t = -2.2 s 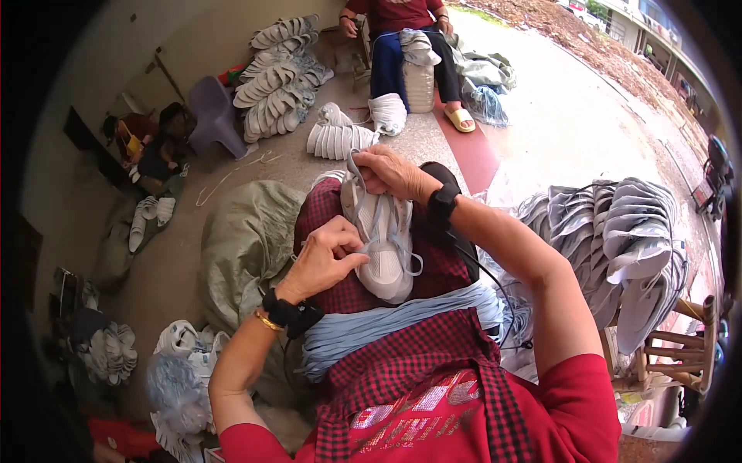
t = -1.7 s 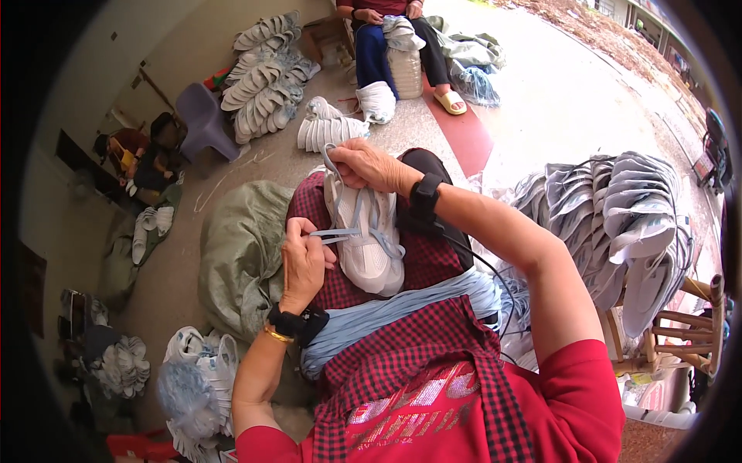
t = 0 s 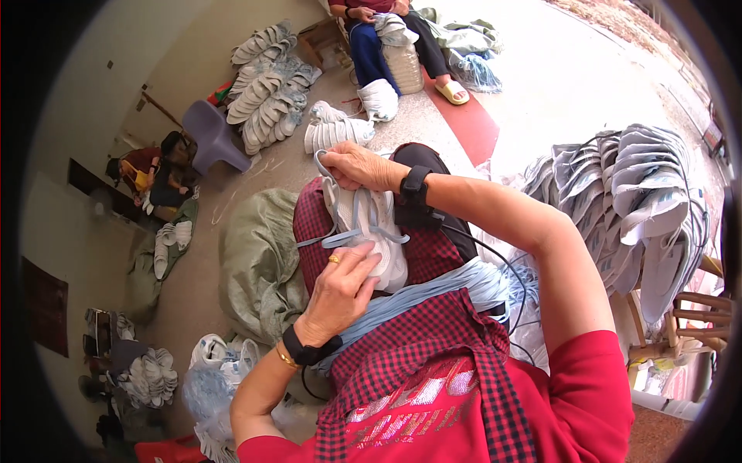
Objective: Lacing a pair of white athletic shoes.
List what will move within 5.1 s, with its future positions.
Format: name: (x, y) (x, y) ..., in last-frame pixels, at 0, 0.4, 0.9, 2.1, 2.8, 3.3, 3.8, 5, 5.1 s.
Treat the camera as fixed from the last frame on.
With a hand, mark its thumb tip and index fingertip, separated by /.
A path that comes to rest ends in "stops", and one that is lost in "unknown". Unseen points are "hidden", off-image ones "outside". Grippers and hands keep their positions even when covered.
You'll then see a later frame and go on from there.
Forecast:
white athletic shoe: (366, 227) (369, 221) (370, 220) (371, 224) (379, 257) (366, 221) (366, 221) (366, 212) (366, 214)
light blue shoelace: (354, 226) (335, 173) (377, 201) (354, 176) (264, 253) (328, 231) (378, 223) (379, 217) (376, 223)
left hand: (371, 276)/(374, 259) (380, 270)/(383, 255) (369, 240)/(369, 227) (359, 202)/(348, 190) (370, 230)/(365, 208) (269, 213)/(292, 217) (231, 243)/(241, 244) (374, 246)/(349, 231) (371, 246)/(346, 233)
right hand: (324, 170)/(334, 177) (251, 86)/(268, 90) (358, 136)/(364, 151) (305, 73)/(319, 95) (183, 242)/(214, 254) (253, 76)/(260, 102) (472, 109)/(478, 120) (400, 235)/(393, 227) (398, 238)/(390, 227)

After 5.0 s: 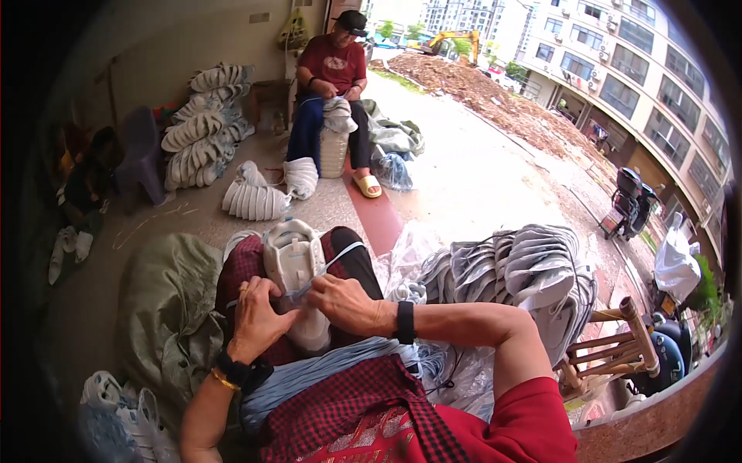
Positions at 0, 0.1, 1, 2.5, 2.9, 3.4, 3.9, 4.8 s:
light blue shoelace: (306, 287) (302, 292) (307, 293) (302, 295) (300, 295) (305, 298) (294, 295) (302, 296)
left hand: (298, 313)/(277, 296) (295, 313)/(274, 297) (305, 309)/(280, 291) (304, 313)/(277, 294) (302, 312)/(276, 296) (287, 308)/(286, 296) (236, 277)/(230, 298) (298, 261)/(286, 239)
right hand: (323, 307)/(317, 299) (319, 309)/(313, 298) (328, 308)/(323, 299) (335, 307)/(317, 298) (324, 308)/(318, 297) (326, 305)/(315, 287) (329, 303)/(313, 288) (329, 288)/(325, 280)

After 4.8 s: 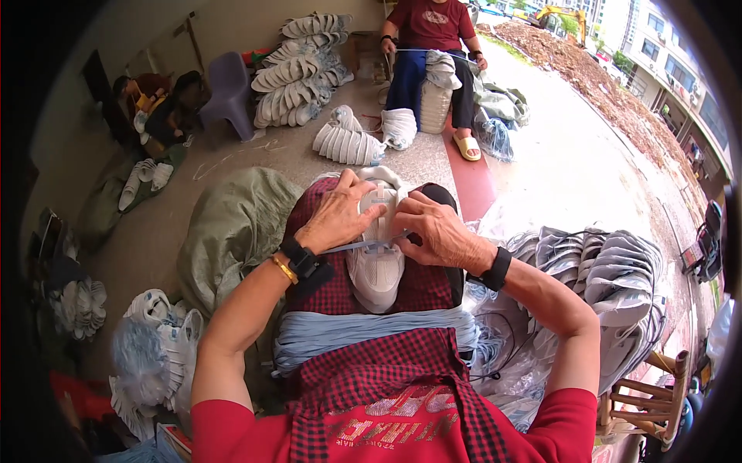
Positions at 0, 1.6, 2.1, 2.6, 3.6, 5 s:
light blue shoelace: (373, 245) (372, 235) (368, 245) (228, 354) (372, 252) (373, 252)
left hand: (377, 208)/(368, 183) (312, 236)/(310, 228) (106, 250)/(103, 242) unknown
right hand: (404, 242)/(402, 233) (421, 236)/(426, 227) unknown

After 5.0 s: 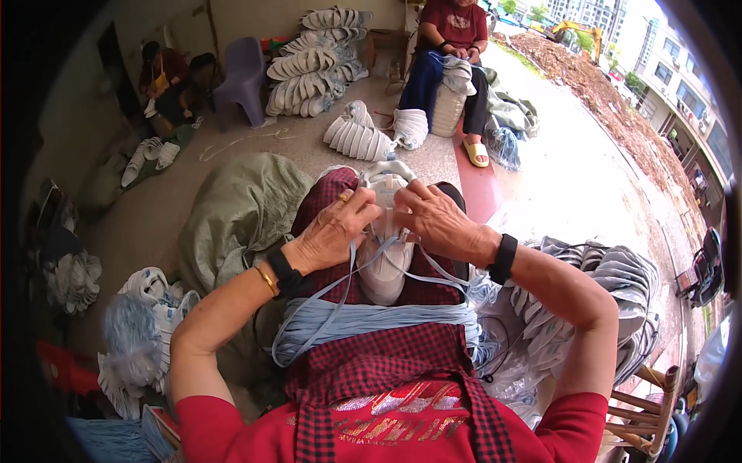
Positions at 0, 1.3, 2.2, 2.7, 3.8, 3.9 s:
light blue shoelace: (384, 247) (367, 253) (388, 249) (387, 233) stops
left hand: (361, 236)/(373, 218) (353, 226)/(349, 214) (369, 184)/(375, 199) (300, 150)/(315, 155) (365, 226)/(354, 234) (361, 222)/(352, 229)
right hand: (410, 234)/(403, 220) (383, 207)/(391, 210) (398, 203)/(391, 200) (439, 190)/(426, 187) (420, 220)/(431, 227) (433, 212)/(448, 223)

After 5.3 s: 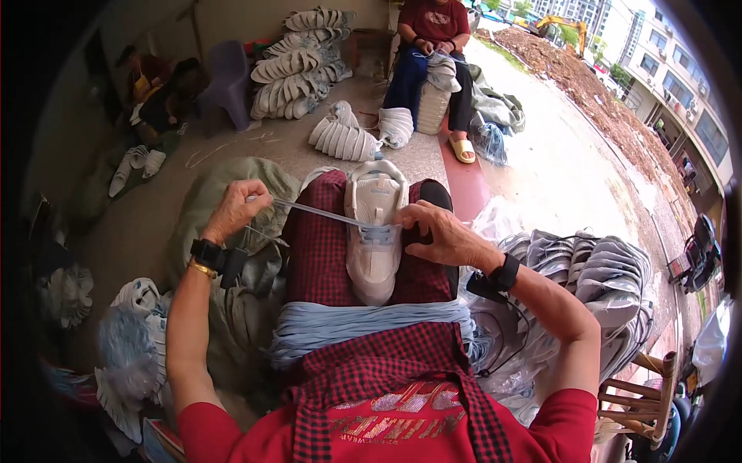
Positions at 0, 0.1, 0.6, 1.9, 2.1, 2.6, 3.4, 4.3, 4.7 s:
light blue shoelace: (369, 229) (367, 230) (373, 232) (391, 240) (404, 260) (377, 241) stops
left hand: (277, 204)/(272, 206) (262, 205)/(258, 207) (330, 229)/(333, 212) (89, 206)/(91, 197) (47, 222)/(47, 210) (151, 178)/(152, 167) (345, 225)/(345, 220) (358, 228)/(360, 210) (349, 221)/(353, 218)
right hand: (410, 250)/(404, 231) (412, 248)/(403, 227) (409, 234)/(407, 222) (643, 201)/(643, 194) (684, 210)/(686, 198) (483, 211)/(484, 210) (402, 230)/(402, 227) (409, 227)/(407, 215) (400, 228)/(391, 218)

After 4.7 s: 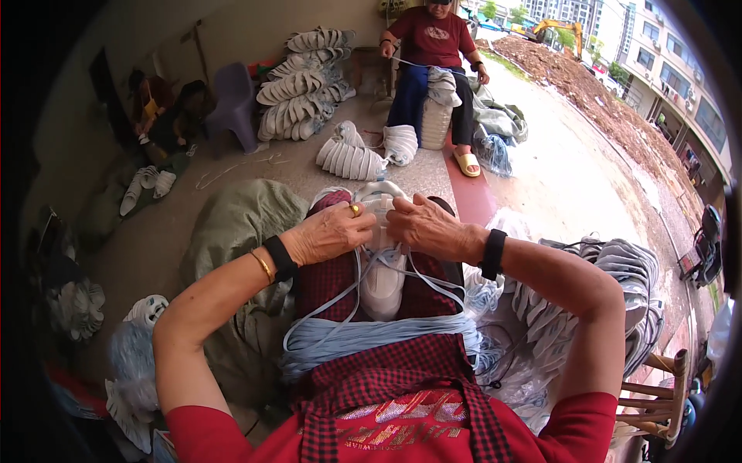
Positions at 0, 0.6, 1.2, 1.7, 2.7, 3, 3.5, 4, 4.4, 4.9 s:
light blue shoelace: (380, 259) (379, 262) (384, 259) (381, 242) (379, 244) (380, 244) (376, 242) (376, 244) (382, 240) (382, 242)
left hand: (357, 239)/(360, 235) (359, 236)/(357, 231) (385, 170)/(393, 184) (193, 179)/(202, 178) (345, 238)/(342, 231) (351, 235)/(350, 225) (295, 222)/(288, 229) (350, 247)/(349, 226) (355, 245)/(353, 226) (263, 212)/(266, 208)
right hand: (406, 244)/(397, 235) (387, 232)/(392, 233) (407, 169)/(402, 172) (535, 164)/(521, 165) (406, 265)/(402, 259) (413, 246)/(413, 232) (413, 244)/(407, 229) (408, 236)/(415, 243) (430, 230)/(440, 231) (490, 218)/(491, 215)

